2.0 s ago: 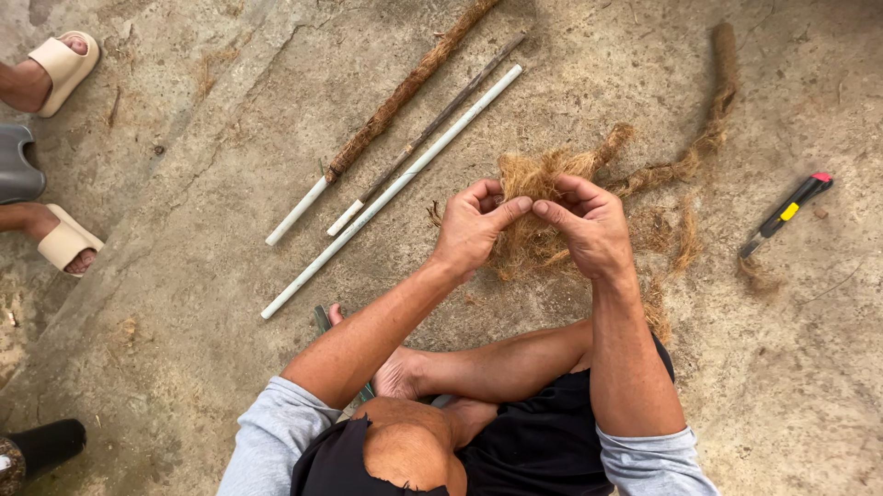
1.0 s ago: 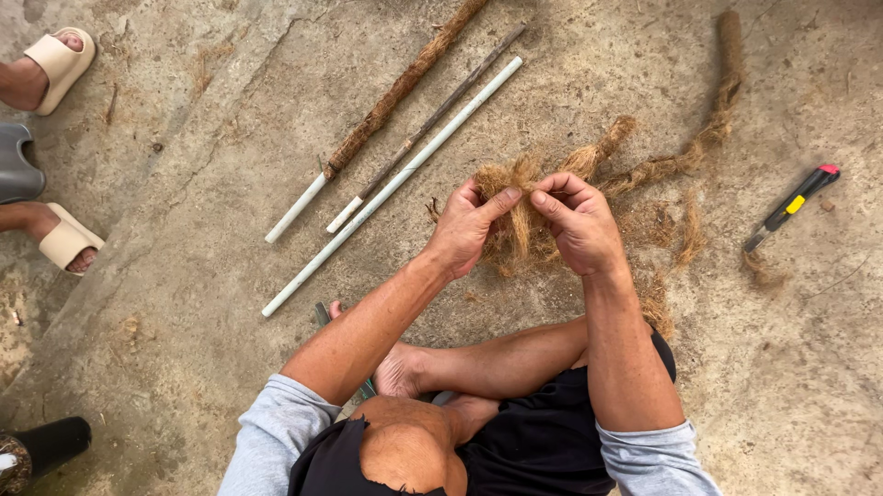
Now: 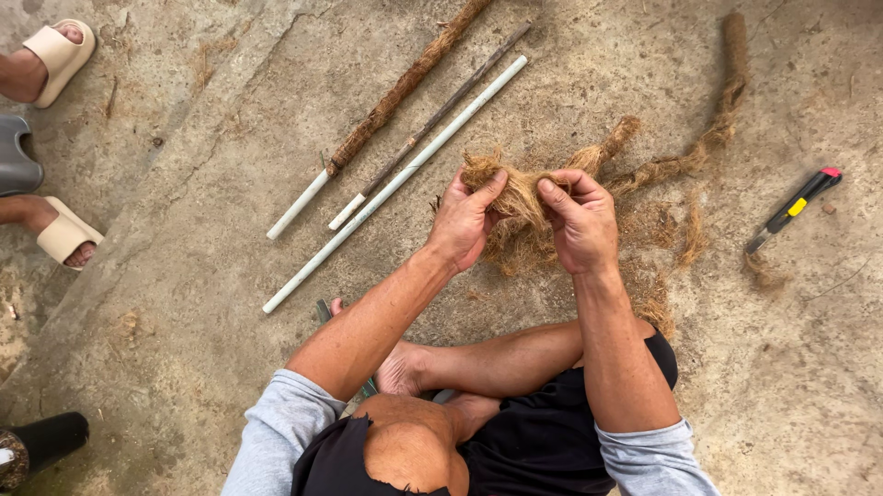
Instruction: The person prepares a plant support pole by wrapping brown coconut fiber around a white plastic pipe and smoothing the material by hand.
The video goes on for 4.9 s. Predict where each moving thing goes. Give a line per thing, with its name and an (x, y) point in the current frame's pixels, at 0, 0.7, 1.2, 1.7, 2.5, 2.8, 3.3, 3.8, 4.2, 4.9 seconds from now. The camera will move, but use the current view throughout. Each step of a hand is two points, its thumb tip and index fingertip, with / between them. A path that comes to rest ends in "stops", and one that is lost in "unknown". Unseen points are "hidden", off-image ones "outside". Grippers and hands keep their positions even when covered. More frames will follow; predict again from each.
tuft of coconut fiber: (519, 193) (596, 167) (599, 167) (541, 195) (538, 195) (533, 213) (536, 204) (516, 212) (522, 210) (516, 215)
left hand: (499, 176)/(499, 166) (495, 213)/(488, 201) (520, 245)/(501, 201) (538, 206)/(539, 202) (525, 208)/(529, 203) (534, 222)/(537, 216) (510, 214)/(512, 212) (504, 211)/(510, 208) (502, 208)/(507, 203) (516, 222)/(523, 215)
right hand: (550, 184)/(553, 176) (631, 158)/(641, 151) (624, 169)/(634, 160) (564, 202)/(566, 192) (550, 202)/(563, 174) (537, 207)/(537, 193) (586, 183)/(589, 176) (529, 218)/(524, 204) (522, 229)/(531, 181) (524, 225)/(517, 207)

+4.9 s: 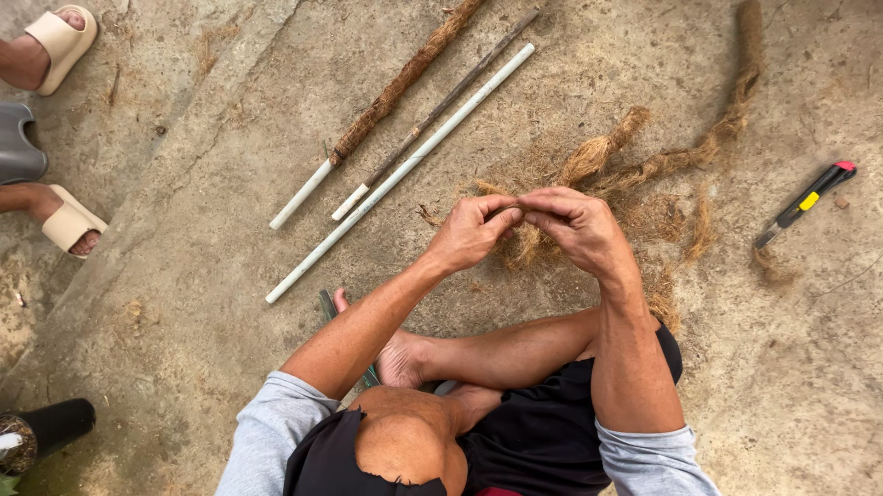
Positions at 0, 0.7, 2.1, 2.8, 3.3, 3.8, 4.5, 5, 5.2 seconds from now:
fiber-wrapped white pipe: (384, 103) (384, 103) (384, 103) (384, 103) (400, 79) (441, 58) (582, 201) (592, 193) (593, 193)
tuft of coconut fiber: (521, 207) (526, 208) (526, 206) (536, 195) (625, 168) (638, 151) hidden hidden hidden
left hand: (522, 214)/(529, 206) (518, 219)/(526, 218) (513, 205)/(514, 220) (513, 201)/(509, 178) (332, 184)/(320, 161) (332, 179)/(329, 171) (380, 187)/(362, 200) (380, 189)/(370, 206) (371, 199)/(373, 203)
right hand: (530, 217)/(523, 198) (531, 214)/(526, 199) (539, 220)/(542, 184) (560, 204)/(554, 190) (626, 172)/(642, 146) (643, 150)/(650, 133) outside/(854, 153) outside/(848, 160) outside/(849, 154)

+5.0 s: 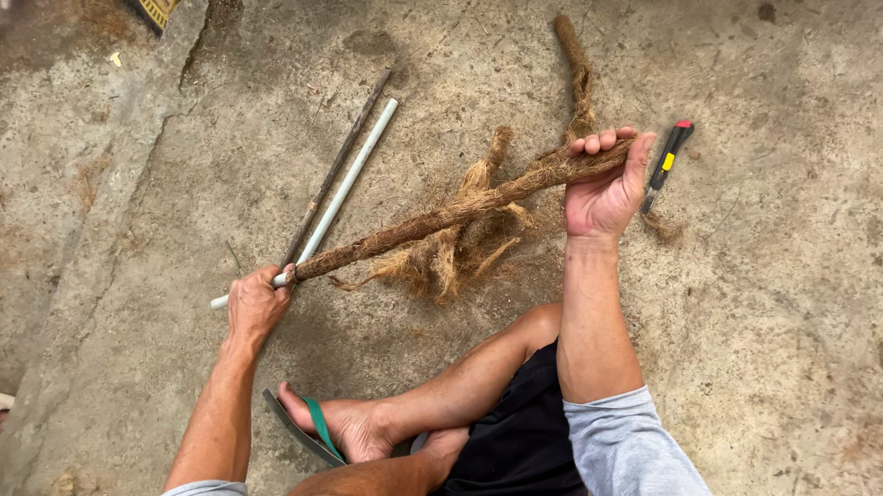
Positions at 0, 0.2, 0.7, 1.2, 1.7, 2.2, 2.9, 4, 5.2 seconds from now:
fiber-wrapped white pipe: (441, 218) (444, 218) (448, 217) (469, 224) (465, 232) (425, 207) (254, 251) (269, 244) (265, 254)
left hand: (290, 271)/(285, 289) (285, 282)/(289, 286) (290, 288)/(295, 285) (308, 297)/(316, 288) (313, 310)/(311, 316) (346, 258)/(337, 201) (478, 185)/(488, 163) (474, 215)/(462, 195) (476, 208)/(460, 189)
right hand: (656, 140)/(627, 136) (655, 140)/(626, 132) (647, 143)/(616, 128) (666, 136)/(644, 131) (654, 133)/(635, 138) (614, 148)/(593, 146) (494, 209)/(507, 221) (491, 200)/(489, 179) (487, 196)/(486, 173)

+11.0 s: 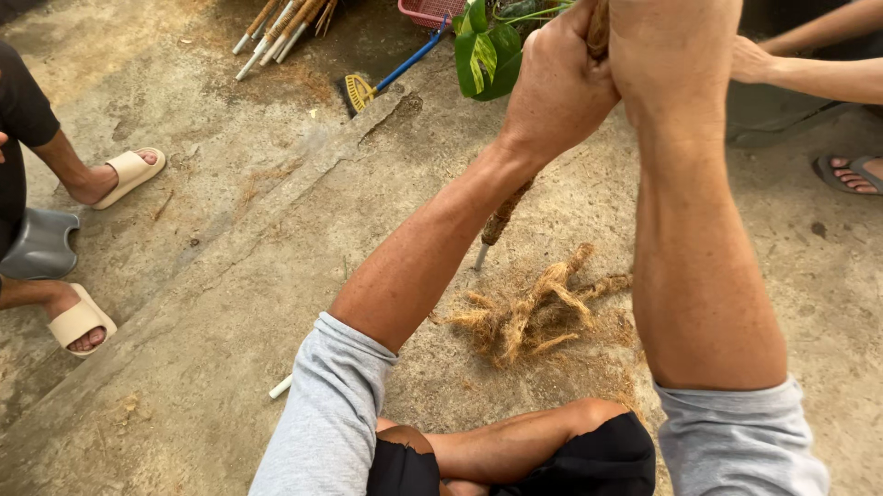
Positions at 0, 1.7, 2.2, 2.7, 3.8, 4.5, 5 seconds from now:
fiber-wrapped white pipe: (531, 172) (588, 110) (603, 103) (590, 90) (571, 116) (539, 155) (553, 131)
left hand: (629, 41)/(624, 19) (670, 40)/(662, 40) (682, 44)/(678, 24) (682, 49)/(678, 40) (607, 122)/(584, 138) (564, 164)/(549, 169) (558, 172)/(543, 179)

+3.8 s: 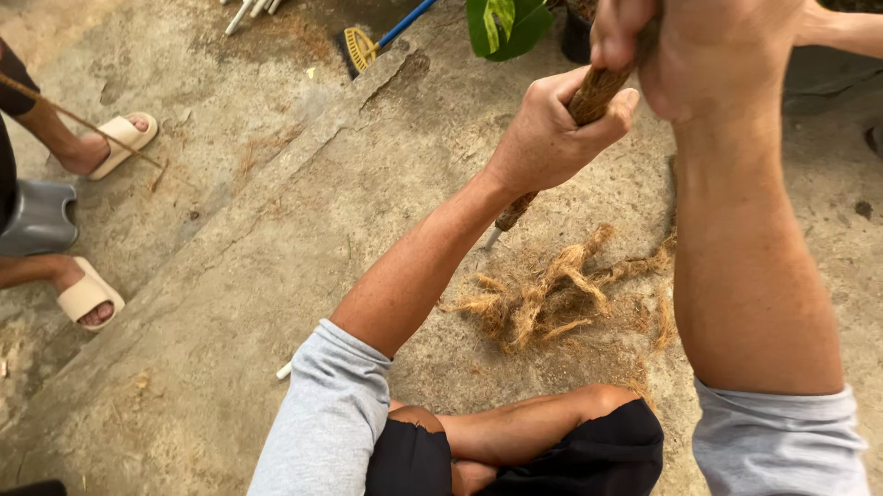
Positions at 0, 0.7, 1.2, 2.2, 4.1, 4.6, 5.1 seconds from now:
fiber-wrapped white pipe: (585, 105) (548, 148) (565, 120) (570, 137) (587, 162) (581, 182) (637, 161)
left hand: (625, 110)/(598, 128) (574, 152)/(557, 158) (567, 159)/(551, 167) unknown
right hand: outside/(652, 22) (558, 21)/(560, 72) (557, 25)/(561, 76) (528, 130)/(525, 166) (576, 85)/(558, 136) (628, 54)/(603, 83) (803, 6)/(769, 66)

